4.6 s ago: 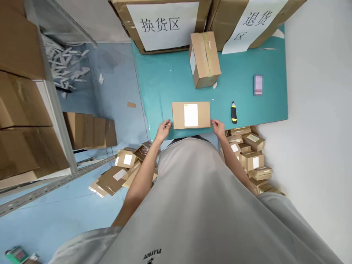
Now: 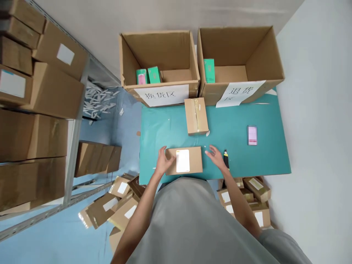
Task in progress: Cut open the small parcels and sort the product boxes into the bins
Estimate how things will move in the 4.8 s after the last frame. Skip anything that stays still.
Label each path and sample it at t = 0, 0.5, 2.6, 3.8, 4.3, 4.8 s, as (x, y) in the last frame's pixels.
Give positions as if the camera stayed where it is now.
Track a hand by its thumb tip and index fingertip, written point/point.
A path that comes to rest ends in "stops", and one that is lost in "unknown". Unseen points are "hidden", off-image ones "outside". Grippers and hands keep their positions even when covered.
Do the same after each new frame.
small cardboard parcel with white labels: (184, 161) (184, 161) (189, 165) (191, 162) stops
yellow and black utility knife: (226, 159) (226, 159) (226, 159) (178, 169) (188, 167) (225, 164)
left hand: (175, 155)/(168, 147) (189, 130)/(186, 125) (175, 173)/(173, 163) (175, 172)/(176, 161) (174, 172)/(175, 161) (177, 167)/(175, 159)

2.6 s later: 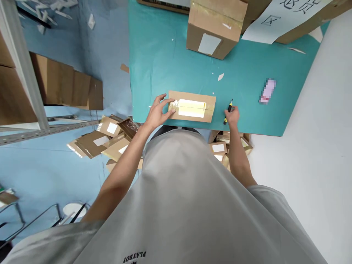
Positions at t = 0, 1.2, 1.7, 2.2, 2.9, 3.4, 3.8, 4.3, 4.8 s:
small cardboard parcel with white labels: (191, 107) (196, 106) (194, 105) (193, 105) (190, 106) (177, 101) (188, 106) (194, 107) (193, 106)
yellow and black utility knife: (228, 112) (179, 107) (192, 106) (234, 112) (223, 111) (220, 114) (214, 112) (216, 110) (179, 120)
left hand: (176, 111)/(173, 101) (175, 112)/(176, 100) (174, 111)/(176, 99) (177, 106)/(176, 98) (183, 94)/(175, 99) (153, 90)/(150, 98) (166, 96)/(168, 96) (175, 101)/(177, 95) (175, 101)/(175, 96)
right hand: (226, 108)/(229, 107) (176, 107)/(181, 105) (176, 106)/(181, 105) (223, 110)/(222, 112) (220, 112)/(217, 111) (212, 105)/(213, 110) (203, 104)/(207, 107) (209, 106)/(213, 108) (176, 122)/(180, 113)

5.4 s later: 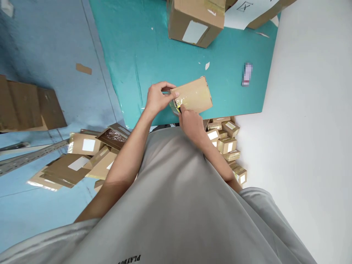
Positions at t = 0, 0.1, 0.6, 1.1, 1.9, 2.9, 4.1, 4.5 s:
small cardboard parcel with white labels: (191, 98) (192, 98) (192, 96) (193, 94) (191, 94) (175, 101) (191, 95) (190, 95)
yellow and black utility knife: (181, 111) (185, 117) (198, 116) (214, 103) (210, 95) hidden (188, 102) (185, 100)
left hand: (178, 94)/(175, 89) (179, 96)/(176, 90) (180, 87)/(174, 83) (212, 96)/(210, 95) (211, 98)/(210, 95) (171, 110)/(169, 99) (179, 105)/(175, 91) (179, 105)/(175, 91)
right hand: (183, 115)/(183, 108) (187, 119)/(186, 113) (199, 118)/(197, 110) (215, 105)/(212, 96) (213, 101)/(210, 95) unknown

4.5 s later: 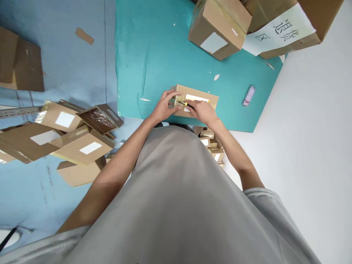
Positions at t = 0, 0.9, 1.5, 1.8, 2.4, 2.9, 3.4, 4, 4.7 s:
small cardboard parcel with white labels: (195, 102) (195, 102) (183, 104) (169, 102) (199, 107) stops
yellow and black utility knife: (189, 106) (225, 111) (222, 115) (215, 115) (224, 110) (222, 114) (193, 116) (190, 111) (193, 119)
left hand: (181, 108)/(180, 94) (182, 105)/(177, 93) (169, 98)/(161, 86) (148, 96)/(143, 86) unknown
right hand: (187, 107)/(185, 101) (213, 110)/(213, 112) (216, 113)/(216, 119) (206, 107)/(204, 114) (215, 108)/(216, 115) (219, 112)/(221, 109) (190, 118)/(191, 110) (190, 118)/(191, 112) (186, 124)/(183, 121)

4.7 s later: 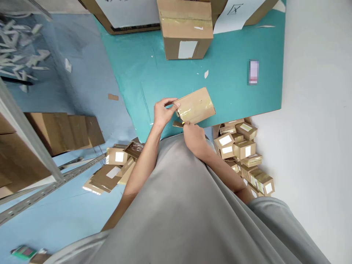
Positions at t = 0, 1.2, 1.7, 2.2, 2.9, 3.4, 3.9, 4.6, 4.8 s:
small cardboard parcel with white labels: (195, 107) (193, 106) (192, 103) (196, 106) (198, 103) (205, 99) (192, 105) (191, 98) (190, 99)
yellow and black utility knife: (186, 124) (217, 102) (217, 103) (226, 98) (232, 101) stops
left hand: (180, 103)/(178, 101) (209, 107)/(209, 102) (208, 105)/(207, 99) (186, 108)/(174, 99) (164, 114)/(166, 115) (189, 103)/(186, 105) (178, 115)/(173, 102) (186, 122)/(187, 110) (185, 122)/(186, 109)
right hand: (185, 130)/(184, 128) (216, 109)/(214, 102) (219, 111)/(214, 108) (224, 101)/(226, 97) (210, 93)/(207, 91) (230, 86)/(223, 89) unknown

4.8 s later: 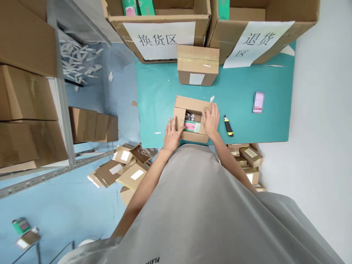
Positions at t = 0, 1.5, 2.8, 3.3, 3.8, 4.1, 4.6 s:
green and pink product box: (191, 127) (190, 127) (195, 112) (188, 110) (188, 113) (189, 110) (192, 114)
left hand: (183, 138)/(186, 127) (179, 127)/(181, 120) (188, 130)/(184, 118) (189, 129)/(177, 118) (173, 122)/(183, 123) (180, 125)/(180, 122) (183, 131)/(179, 123)
right hand: (203, 112)/(204, 108) (199, 131)/(197, 125) (192, 124)/(194, 116) (196, 95)/(200, 88) (199, 89)/(195, 84) (195, 89)/(196, 85) (198, 92)/(199, 89)

